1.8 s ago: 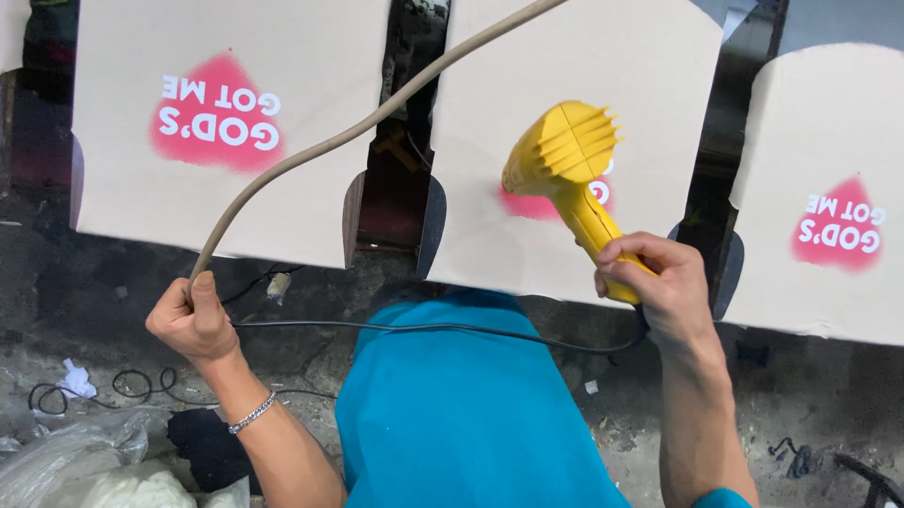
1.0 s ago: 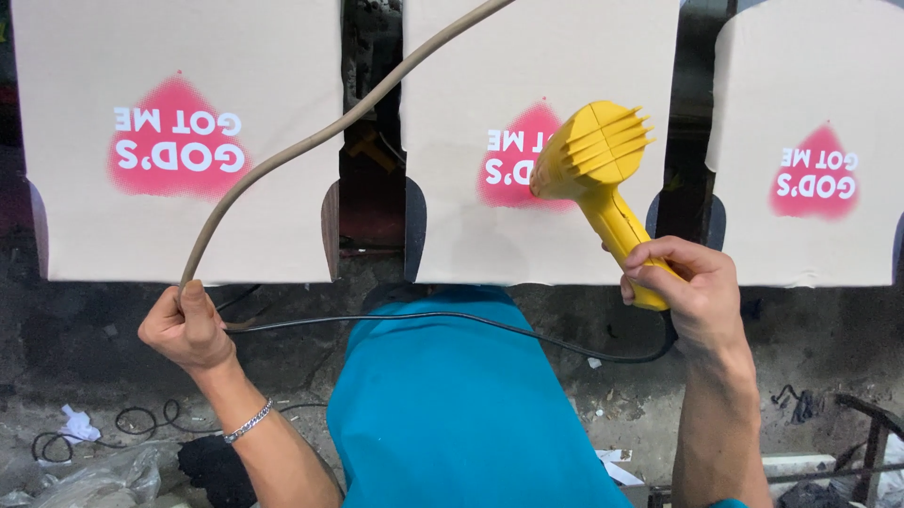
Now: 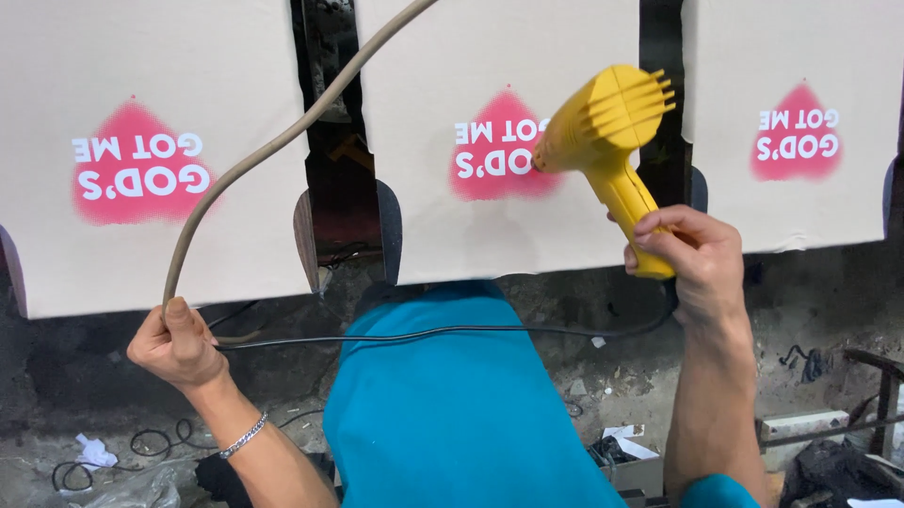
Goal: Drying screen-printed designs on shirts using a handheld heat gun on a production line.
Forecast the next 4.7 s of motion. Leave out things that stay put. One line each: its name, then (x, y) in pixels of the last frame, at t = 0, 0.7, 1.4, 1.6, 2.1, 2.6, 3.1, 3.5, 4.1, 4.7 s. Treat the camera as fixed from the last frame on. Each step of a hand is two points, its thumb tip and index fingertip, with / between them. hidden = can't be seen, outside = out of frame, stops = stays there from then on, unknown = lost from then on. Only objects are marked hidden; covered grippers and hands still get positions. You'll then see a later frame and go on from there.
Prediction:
yellow heat gun: (607, 145) (636, 111) (615, 94) (588, 98) (566, 115) (522, 98) (472, 105) (92, 176) outside (23, 191)
beige and black power cord: (230, 176) (234, 183) (218, 208) (213, 211) (207, 222) (218, 238) (185, 264) outside outside outside
left hand: (177, 298)/(198, 340) (177, 302)/(192, 350) (161, 320)/(186, 364) (162, 327)/(188, 370) (159, 334)/(185, 379) (174, 339)/(201, 385) (139, 353)/(165, 383) outside outside outside
right hand: (639, 236)/(639, 238) (649, 204)/(653, 204) (639, 187)/(641, 189) (628, 190)/(632, 191) (617, 196)/(620, 198) (577, 183)/(578, 186) (534, 193)/(539, 194) (170, 267)/(174, 259) (47, 287)/(36, 295) (75, 286)/(65, 296)

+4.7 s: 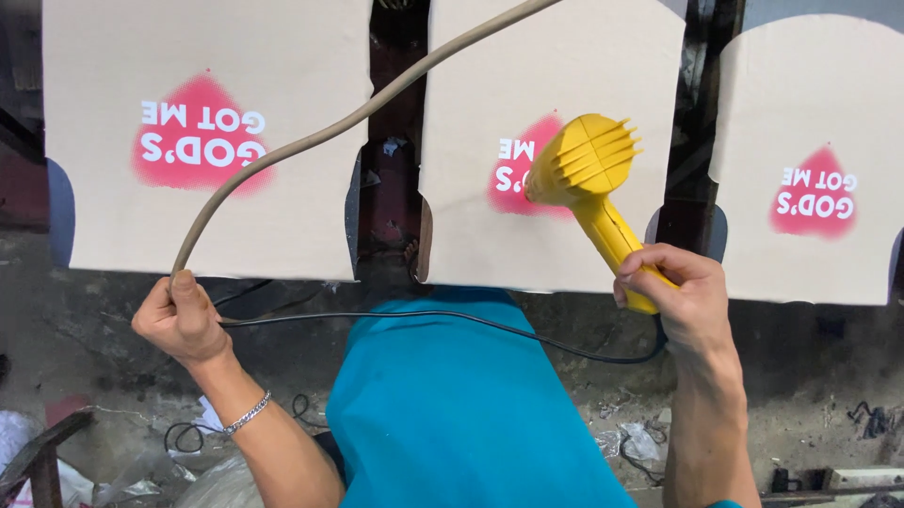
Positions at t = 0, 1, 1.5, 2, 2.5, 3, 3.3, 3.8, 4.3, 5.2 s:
yellow heat gun: (588, 186) (627, 182) (664, 191) (671, 146) (678, 145) (637, 128) (620, 121) (563, 128) (553, 119) (90, 124)
beige and black power cord: (247, 172) (269, 148) (274, 151) (275, 148) (270, 165) (261, 182) (255, 187) (242, 203) (226, 229) outside
left hand: (184, 270)/(202, 315) (206, 246)/(208, 299) (207, 248)/(218, 297) (212, 250)/(214, 304) (201, 263)/(212, 313) (199, 279)/(211, 329) (194, 282)/(205, 332) (184, 294)/(202, 343) (161, 299)/(178, 345) outside
right hand: (620, 267)/(618, 274) (656, 269)/(653, 271) (679, 272)/(678, 275) (681, 236)/(681, 240) (694, 228)/(695, 229) (659, 219)/(660, 220) (646, 214)/(643, 217) (616, 212)/(613, 215) (588, 207)/(593, 203) (135, 233)/(129, 236)

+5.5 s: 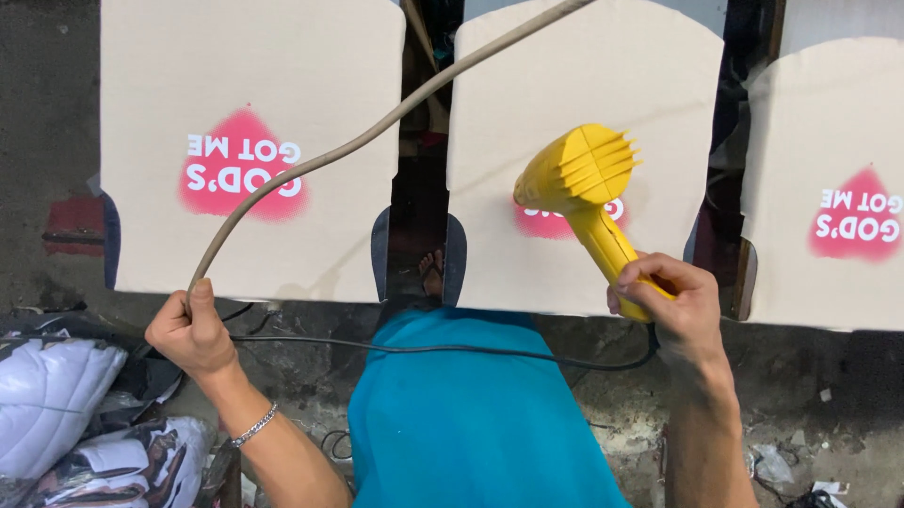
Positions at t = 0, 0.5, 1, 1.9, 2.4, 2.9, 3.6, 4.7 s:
yellow heat gun: (585, 195) (598, 216) (622, 199) (673, 204) (689, 209) (713, 209) (703, 184) (631, 152)
beige and black power cord: (258, 195) (260, 181) (267, 178) (289, 173) (295, 160) (298, 166) (310, 169) (289, 196)
left hand: (201, 279)/(199, 331) (199, 273)/(217, 319) (206, 270)/(211, 321) (222, 266)/(232, 313) (232, 264)/(235, 315) (234, 264)/(239, 315) (255, 265)/(258, 317) (237, 289)/(247, 340)
right hand: (623, 287)/(623, 292) (635, 296)/(634, 303) (647, 292)/(645, 298) (684, 294)/(684, 298) (709, 298)/(711, 301) (728, 294)/(730, 297) (734, 265)/(740, 267) (670, 238)/(673, 244)

